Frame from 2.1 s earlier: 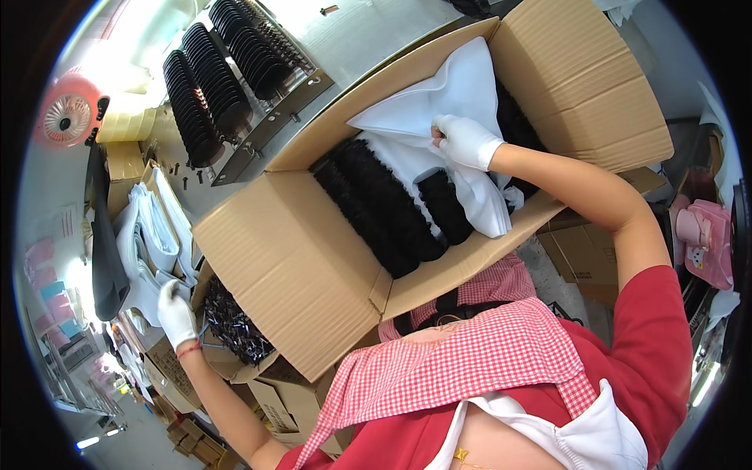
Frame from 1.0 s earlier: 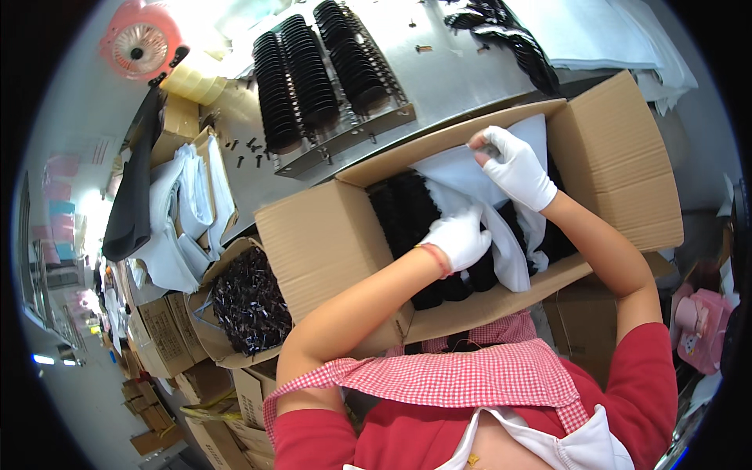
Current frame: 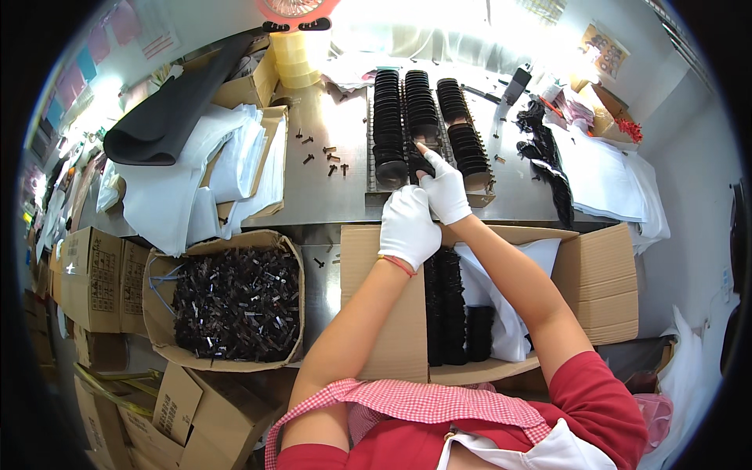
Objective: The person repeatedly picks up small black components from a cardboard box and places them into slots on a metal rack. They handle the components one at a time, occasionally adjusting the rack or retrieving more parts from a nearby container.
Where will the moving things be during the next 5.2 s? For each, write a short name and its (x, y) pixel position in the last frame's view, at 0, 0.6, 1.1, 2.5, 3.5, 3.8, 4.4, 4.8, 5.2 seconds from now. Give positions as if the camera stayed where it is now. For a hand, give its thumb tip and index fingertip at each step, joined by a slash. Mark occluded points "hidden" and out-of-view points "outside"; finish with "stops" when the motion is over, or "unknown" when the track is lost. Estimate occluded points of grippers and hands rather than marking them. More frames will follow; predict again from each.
stack of black lenses: (421, 162) (415, 154) (428, 118) (435, 172) (438, 184) (437, 172) (445, 191) (449, 193) (453, 164)
left hand: (423, 214)/(421, 203) (425, 199)/(417, 189) (429, 200)/(421, 184) (422, 143)/(418, 142) (446, 193)/(443, 182) (427, 146)/(419, 144) (447, 203)/(448, 192) (449, 200)/(453, 192) (436, 152)/(428, 141)
right hand: (418, 173)/(419, 144) (417, 160)/(413, 130) (452, 129)/(446, 108) (437, 173)/(420, 156) (409, 88)/(398, 76) (437, 167)/(423, 152) (399, 87)/(393, 76) (405, 75)/(396, 64) (450, 177)/(446, 152)

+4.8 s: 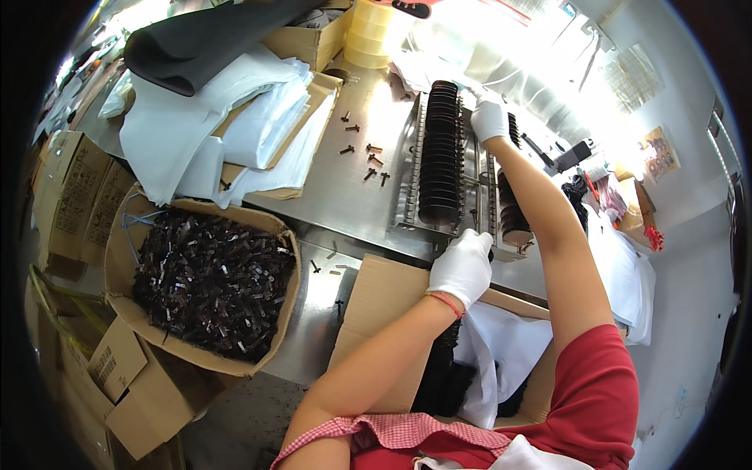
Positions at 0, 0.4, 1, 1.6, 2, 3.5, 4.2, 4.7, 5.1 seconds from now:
white foam sheet: (497, 347) (497, 347) (510, 332) (525, 337) stops
stack of black lenses: (488, 253) (512, 235) (456, 374) stops
stack of black lenses: (442, 153) (442, 153) (442, 153) (425, 143) (433, 145) (466, 220) (468, 235) (483, 207) (477, 238)
left hand: (478, 255)/(484, 247) (501, 211)/(488, 189) (506, 340)/(509, 329) (408, 201)/(395, 152) (398, 218)/(391, 200) (419, 169)/(413, 154) (416, 133)/(405, 113) (459, 192)/(450, 180) (410, 97)/(413, 71)
right hand: (474, 101)/(469, 86) (504, 243)/(507, 212) (491, 356)/(491, 338) (486, 308)/(488, 299) (444, 239)/(442, 227) (444, 228)/(485, 194) (446, 240)/(454, 218) (449, 220)/(493, 180) (452, 244)/(465, 220)

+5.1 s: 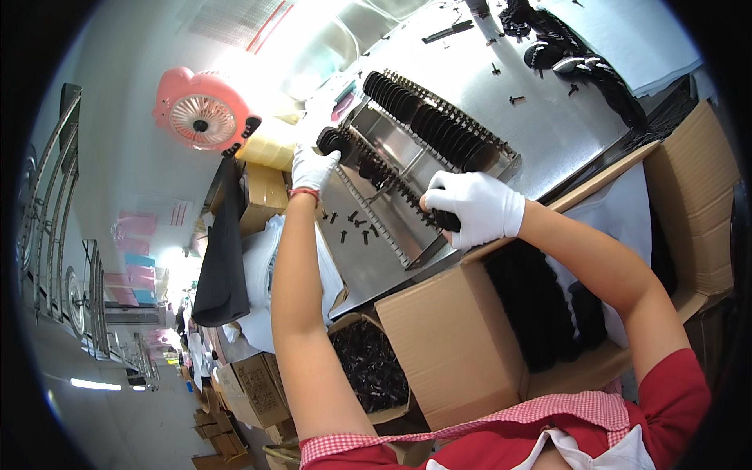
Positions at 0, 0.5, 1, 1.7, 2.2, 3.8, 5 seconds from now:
white foam sheet: (611, 216) (611, 216) (611, 216) (603, 223) (599, 225) (624, 212) (624, 212)
stack of black lenses: (444, 217) (447, 217) (488, 287) (585, 273) (579, 282) (591, 284) hidden
stack of black lenses: (429, 121) (429, 121) (429, 121) (429, 121) (429, 121) (465, 163) (436, 161)
left hand: (333, 151)/(313, 136) (324, 152)/(315, 144) (451, 236)/(472, 219) (584, 283)/(576, 265) (582, 270)/(576, 260) (455, 175)/(438, 157) (413, 113)/(377, 103)
right hand: (446, 229)/(431, 206) (449, 232)/(426, 208) (462, 281)/(455, 243) (609, 257)/(603, 237) (608, 256)/(608, 239) (458, 190)/(448, 150) (445, 171)/(429, 155)

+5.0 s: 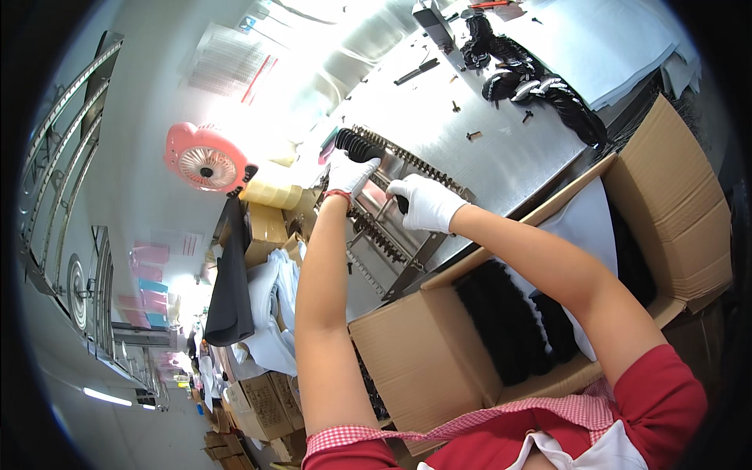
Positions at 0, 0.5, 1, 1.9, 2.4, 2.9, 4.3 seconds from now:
stack of black lenses: (402, 202) (405, 201) (400, 198) (398, 190) (456, 293) (478, 321) (543, 286)
left hand: (382, 160)/(353, 152) (363, 152)/(354, 149) (353, 159)/(342, 149) (386, 182)/(392, 176) (474, 264)/(439, 208) (498, 299)/(484, 244) (546, 287)/(540, 274)
right hand: (408, 211)/(395, 198) (407, 209)/(397, 193) (400, 210)/(390, 186) (394, 214)/(396, 174) (467, 292)/(438, 223) (492, 277)/(486, 272) (551, 247)/(550, 245)

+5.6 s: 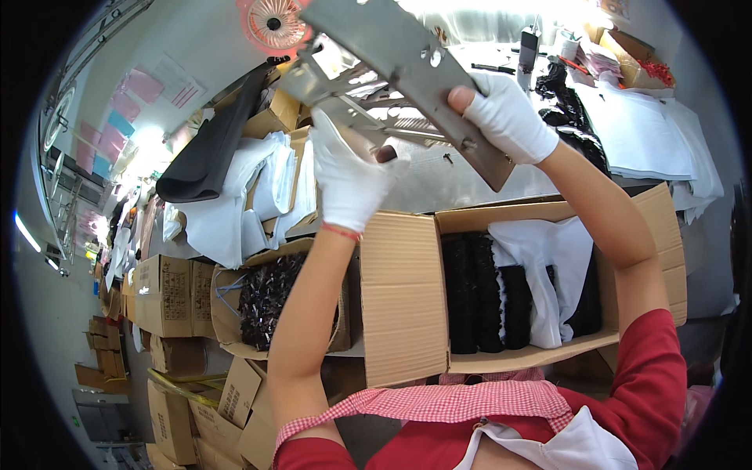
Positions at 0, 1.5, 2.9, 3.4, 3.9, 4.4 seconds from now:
slotted metal rack: (388, 100) (227, 245) (245, 268) (458, 208) (610, 312) outside
left hand: (399, 158)/(320, 114) (228, 256)/(196, 220) (220, 289)/(204, 243) (370, 254)/(379, 151) (576, 340)/(663, 321) (552, 386)/(573, 407)
right hand: (438, 95)/(435, 106) (415, 85)/(409, 91) (686, 110)/(676, 104) (700, 215)/(709, 226) (580, 381)/(623, 334) outside

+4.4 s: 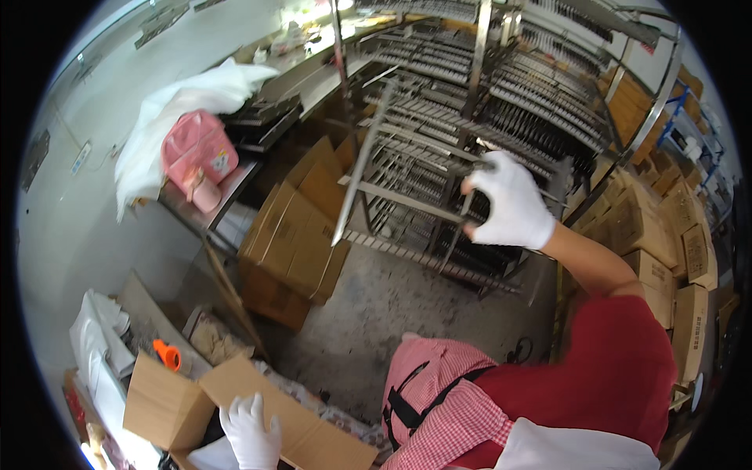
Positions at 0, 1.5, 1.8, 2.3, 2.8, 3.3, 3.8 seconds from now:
slotted metal rack: (441, 188) (399, 159) hidden hidden hidden hidden hidden
metal rack with four rows of lenses: hidden (511, 197) (408, 326) hidden hidden outside outside
left hand: (273, 421)/(257, 397) (295, 414)/(288, 395) (246, 408)/(228, 383) unknown
right hand: (474, 222)/(472, 190) (530, 166)/(547, 163) (423, 271)/(418, 272) unknown

